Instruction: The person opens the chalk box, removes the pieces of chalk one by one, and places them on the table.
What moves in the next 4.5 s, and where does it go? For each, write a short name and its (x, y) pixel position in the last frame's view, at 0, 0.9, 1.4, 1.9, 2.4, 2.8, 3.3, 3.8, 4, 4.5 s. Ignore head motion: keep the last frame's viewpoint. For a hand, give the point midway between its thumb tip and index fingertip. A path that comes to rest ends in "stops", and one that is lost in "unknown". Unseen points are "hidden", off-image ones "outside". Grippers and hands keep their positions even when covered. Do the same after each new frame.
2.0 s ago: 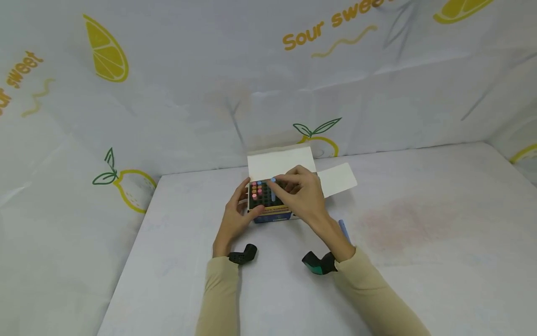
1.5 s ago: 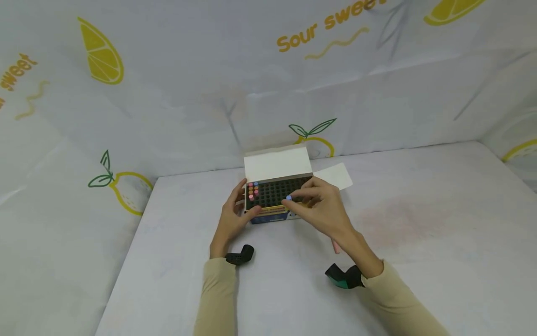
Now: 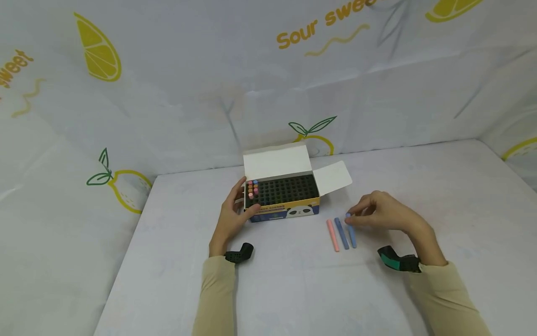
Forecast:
right hand: (354, 223) (349, 224) (350, 224) (344, 220) (330, 216) (307, 208) (280, 198) (261, 192) stops

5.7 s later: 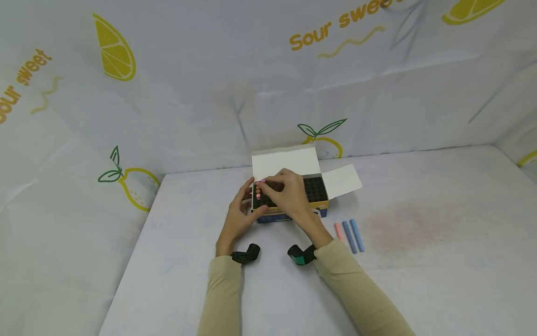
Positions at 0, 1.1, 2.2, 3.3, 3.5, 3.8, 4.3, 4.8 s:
dark pink chalk stick: (263, 187) (274, 197) (314, 225) (373, 234) (376, 236) (376, 236) (373, 234) (372, 233)
right hand: (267, 184) (277, 191) (313, 221) (370, 230) (371, 232) (372, 228) (367, 223) (366, 224)

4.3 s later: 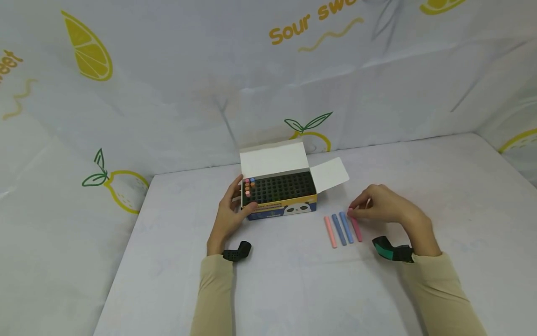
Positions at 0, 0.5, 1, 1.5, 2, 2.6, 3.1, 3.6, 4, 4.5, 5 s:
right hand: (355, 216) (354, 217) (355, 217) (355, 217) (352, 211) (333, 214) (311, 210) (289, 196) (264, 186) (258, 186) (258, 186)

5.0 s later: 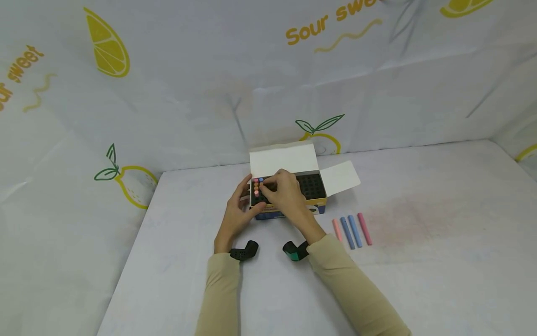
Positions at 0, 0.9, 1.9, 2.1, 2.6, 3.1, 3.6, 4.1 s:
orange-brown chalk stick: (262, 184) (260, 181) (256, 177) (255, 176) (259, 182) (265, 190) (282, 202) (297, 215)
right hand: (267, 186) (264, 183) (261, 175) (260, 171) (265, 174) (270, 183) (286, 198) (302, 208)

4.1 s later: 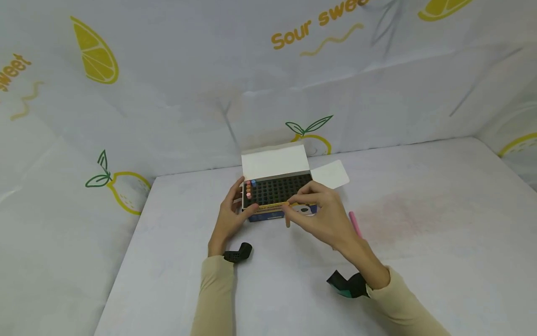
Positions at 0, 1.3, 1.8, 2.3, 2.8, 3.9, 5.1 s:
orange-brown chalk stick: (287, 215) (367, 226) stops
right hand: (292, 208) (370, 218) (367, 216) (367, 214) (367, 217) (361, 212) (305, 209)

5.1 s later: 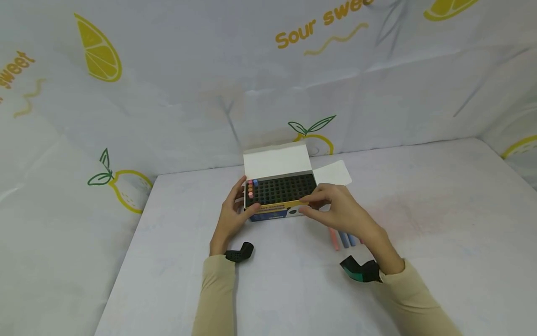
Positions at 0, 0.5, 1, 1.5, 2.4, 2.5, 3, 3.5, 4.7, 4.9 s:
blue chalk stick: (255, 181) (255, 181) (255, 181) (255, 181) (254, 177) (254, 177) (252, 174) (253, 175) (270, 213) (273, 217)
right hand: (307, 209) (273, 184) (261, 182) (261, 184) (259, 179) (258, 180) (256, 172) (257, 173) (273, 208) (276, 212)

